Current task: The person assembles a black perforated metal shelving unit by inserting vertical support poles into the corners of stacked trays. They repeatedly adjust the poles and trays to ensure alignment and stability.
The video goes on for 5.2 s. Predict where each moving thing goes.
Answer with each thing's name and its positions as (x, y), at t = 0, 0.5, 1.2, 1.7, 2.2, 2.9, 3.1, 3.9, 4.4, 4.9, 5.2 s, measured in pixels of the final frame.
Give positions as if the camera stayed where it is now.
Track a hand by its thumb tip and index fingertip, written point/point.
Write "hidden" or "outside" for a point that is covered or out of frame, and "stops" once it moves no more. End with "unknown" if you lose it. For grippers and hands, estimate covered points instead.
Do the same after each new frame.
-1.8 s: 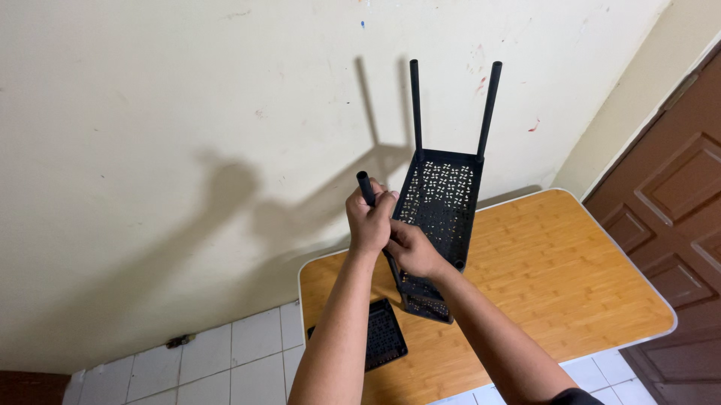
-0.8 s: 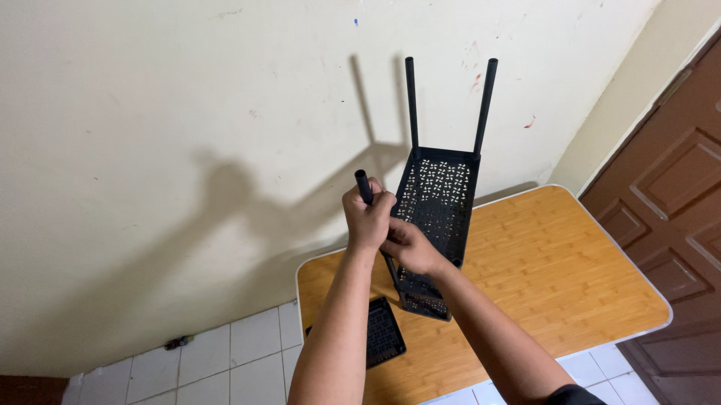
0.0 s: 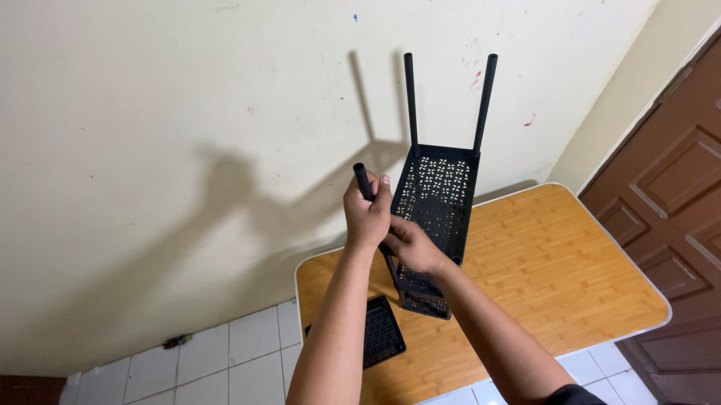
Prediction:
left hand: (386, 178)/(375, 193) (390, 176)/(381, 189) (396, 186)/(381, 202) (396, 186)/(386, 203) (397, 192)/(386, 207) (395, 192)/(382, 206) (394, 192)/(386, 206) (388, 186)/(386, 179) (398, 187)/(380, 209) (394, 194)/(377, 210) (395, 197)/(380, 211)
right hand: (381, 236)/(371, 227) (391, 235)/(388, 230) (391, 235)/(391, 229) (392, 236)/(391, 230) (390, 235)/(390, 230) (386, 236)/(389, 233) (386, 236)/(387, 229) (390, 237)/(379, 216) (387, 239)/(380, 230) stops

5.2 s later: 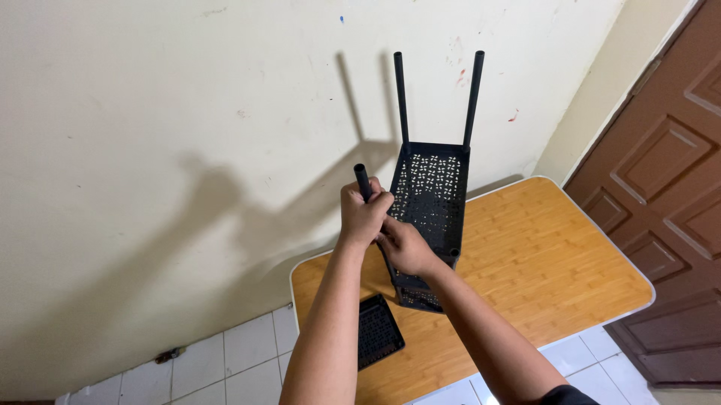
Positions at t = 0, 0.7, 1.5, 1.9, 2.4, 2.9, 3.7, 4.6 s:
left hand: (387, 195)/(372, 209) (400, 188)/(382, 197) (391, 196)/(374, 214) (390, 191)/(373, 212) (382, 166)/(375, 171) (397, 175)/(370, 200) (386, 180)/(365, 200) (392, 170)/(371, 195)
right hand: (375, 235)/(372, 226) (380, 235)/(373, 228) (379, 239)/(376, 237) (380, 238)/(375, 232) (365, 231)/(364, 220) (354, 232)/(354, 214) (358, 234)/(356, 222) (363, 226)/(361, 221)

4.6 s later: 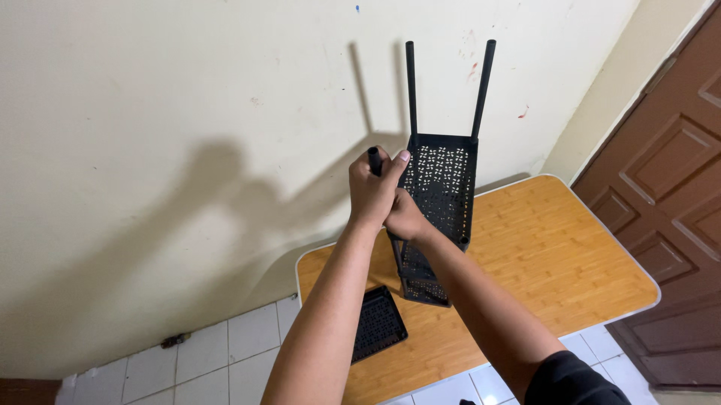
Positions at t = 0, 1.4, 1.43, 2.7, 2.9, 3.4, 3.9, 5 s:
black perforated shelving unit: (436, 202) (436, 197) (437, 197) (439, 198) (439, 197) (438, 199) (438, 201) (428, 221)
left hand: (405, 154)/(383, 179) (397, 161)/(381, 184) (397, 161)/(381, 184) (401, 164)/(389, 184) (400, 163)/(387, 183) (397, 162)/(385, 181) (396, 163)/(383, 180) (365, 210)/(346, 190)
right hand: (373, 212)/(370, 208) (360, 210)/(362, 197) (360, 210)/(363, 197) (364, 208)/(368, 207) (363, 207)/(368, 208) (364, 209)/(367, 205) (367, 207)/(367, 202) (387, 223)/(398, 197)

